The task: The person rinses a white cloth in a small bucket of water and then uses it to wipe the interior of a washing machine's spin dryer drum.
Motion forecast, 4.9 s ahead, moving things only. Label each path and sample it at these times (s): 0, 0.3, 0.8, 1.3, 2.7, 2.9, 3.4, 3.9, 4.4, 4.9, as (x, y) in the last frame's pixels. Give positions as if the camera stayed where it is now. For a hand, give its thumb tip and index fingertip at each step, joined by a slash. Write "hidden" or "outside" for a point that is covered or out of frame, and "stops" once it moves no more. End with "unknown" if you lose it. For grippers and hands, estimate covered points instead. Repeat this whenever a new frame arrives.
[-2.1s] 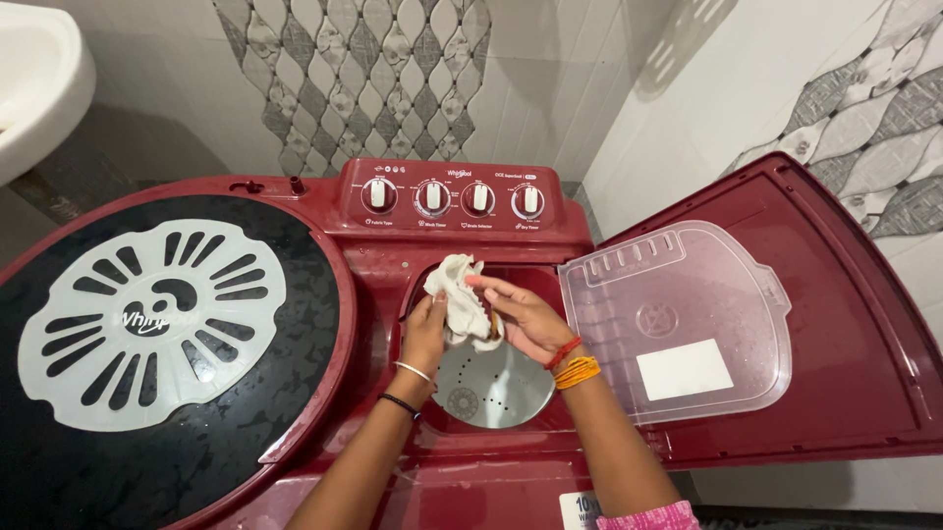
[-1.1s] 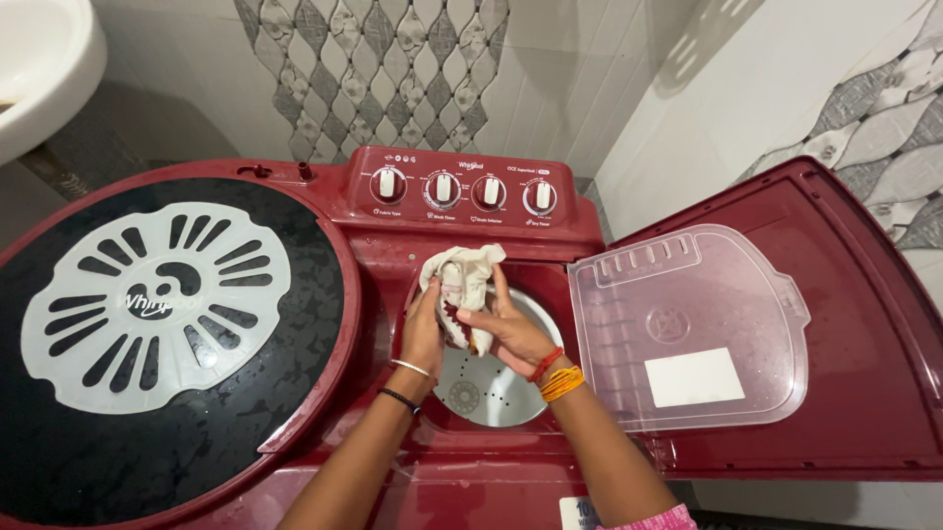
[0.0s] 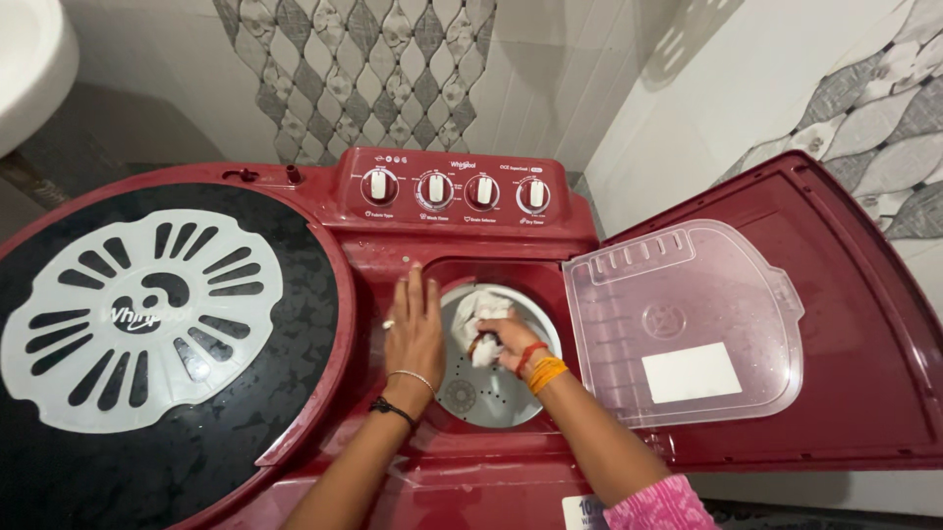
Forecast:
white cloth: (480, 321) (456, 319) (439, 370) (524, 398) (468, 335) (467, 309) (452, 400) (532, 360) (483, 300) (505, 416)
left hand: (423, 326)/(425, 276) (402, 319)/(390, 271) (434, 333)/(388, 270) (409, 317)/(400, 275) stops
right hand: (478, 319)/(483, 304) (464, 299)/(461, 298) (436, 350)/(424, 343) (532, 402)/(499, 408) (466, 331)/(461, 321) (471, 299)/(464, 291) (461, 401)/(428, 385) (521, 400)/(511, 391) (489, 331)/(482, 320) (473, 414)/(465, 415)

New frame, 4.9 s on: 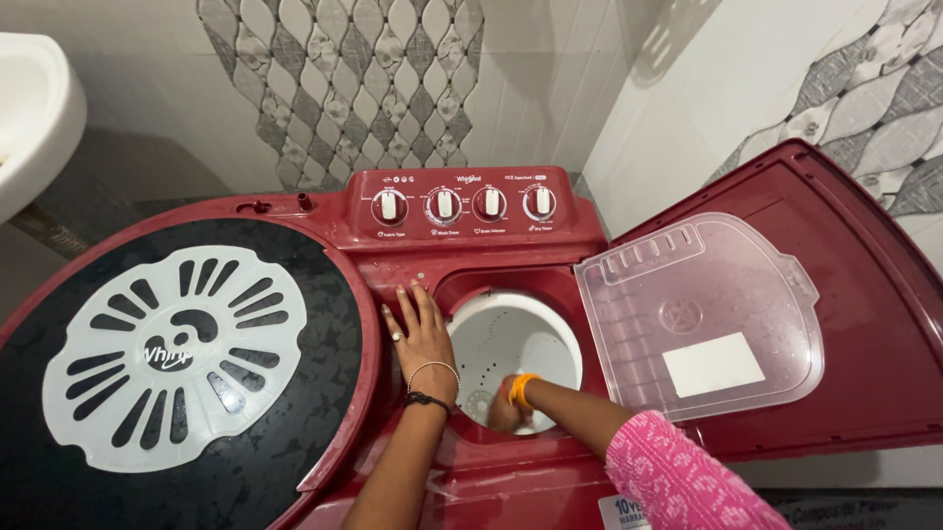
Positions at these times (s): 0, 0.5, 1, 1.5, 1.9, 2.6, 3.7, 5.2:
white cloth: (528, 423) (505, 320) (485, 326) (464, 332) hidden hidden (554, 341) (472, 337)
right hand: (497, 423)/(488, 425) (510, 311)/(502, 303) (445, 359)/(433, 355) (470, 327)/(465, 316) (448, 383)/(431, 369) (548, 445)/(539, 429) (553, 367)/(551, 358) (474, 351)/(470, 338)

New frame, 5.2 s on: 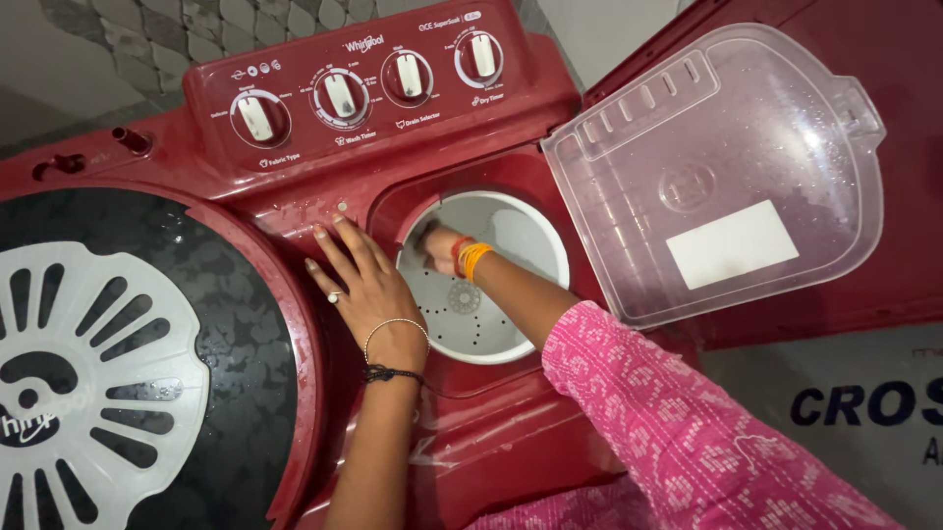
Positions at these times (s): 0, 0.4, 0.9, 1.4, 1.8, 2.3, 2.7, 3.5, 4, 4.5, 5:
white cloth: (423, 237) (460, 231) (509, 223) (431, 226) (525, 239) (432, 304) (457, 220) (503, 246) (531, 262) (447, 216) (430, 228)
right hand: (430, 252)/(422, 238) (475, 332)/(466, 328) (505, 259)/(497, 252) (443, 235)/(411, 240) (517, 267)/(499, 260) (432, 316)/(419, 313) (455, 233)/(463, 220) (418, 313)/(415, 308) (511, 293)/(504, 282) (458, 229)/(437, 222) (522, 298)/(518, 294)

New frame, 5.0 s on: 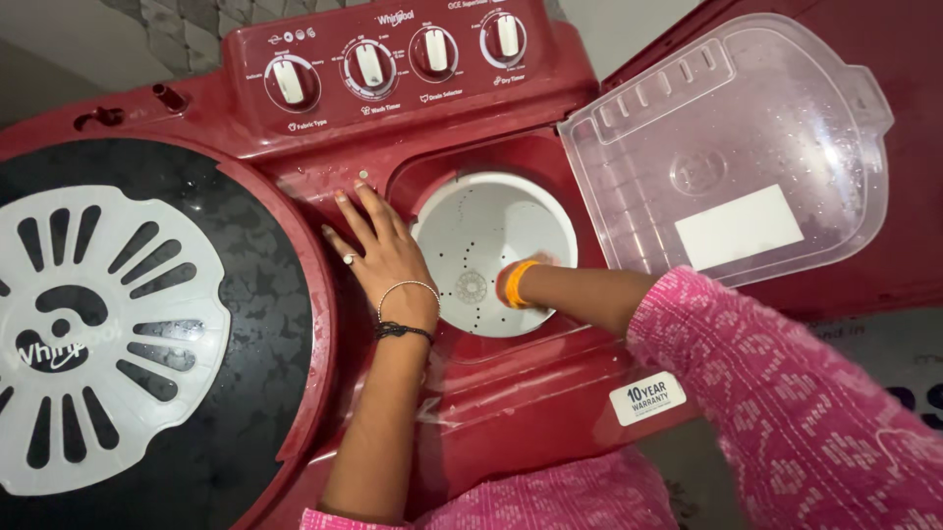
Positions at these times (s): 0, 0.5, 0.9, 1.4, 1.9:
white cloth: (446, 216) (427, 227) (521, 210) (440, 214) (485, 199)
right hand: (532, 286)/(528, 283) (426, 243)/(416, 231) (519, 194)/(519, 188) (449, 205)/(445, 197) (478, 210)/(481, 195)

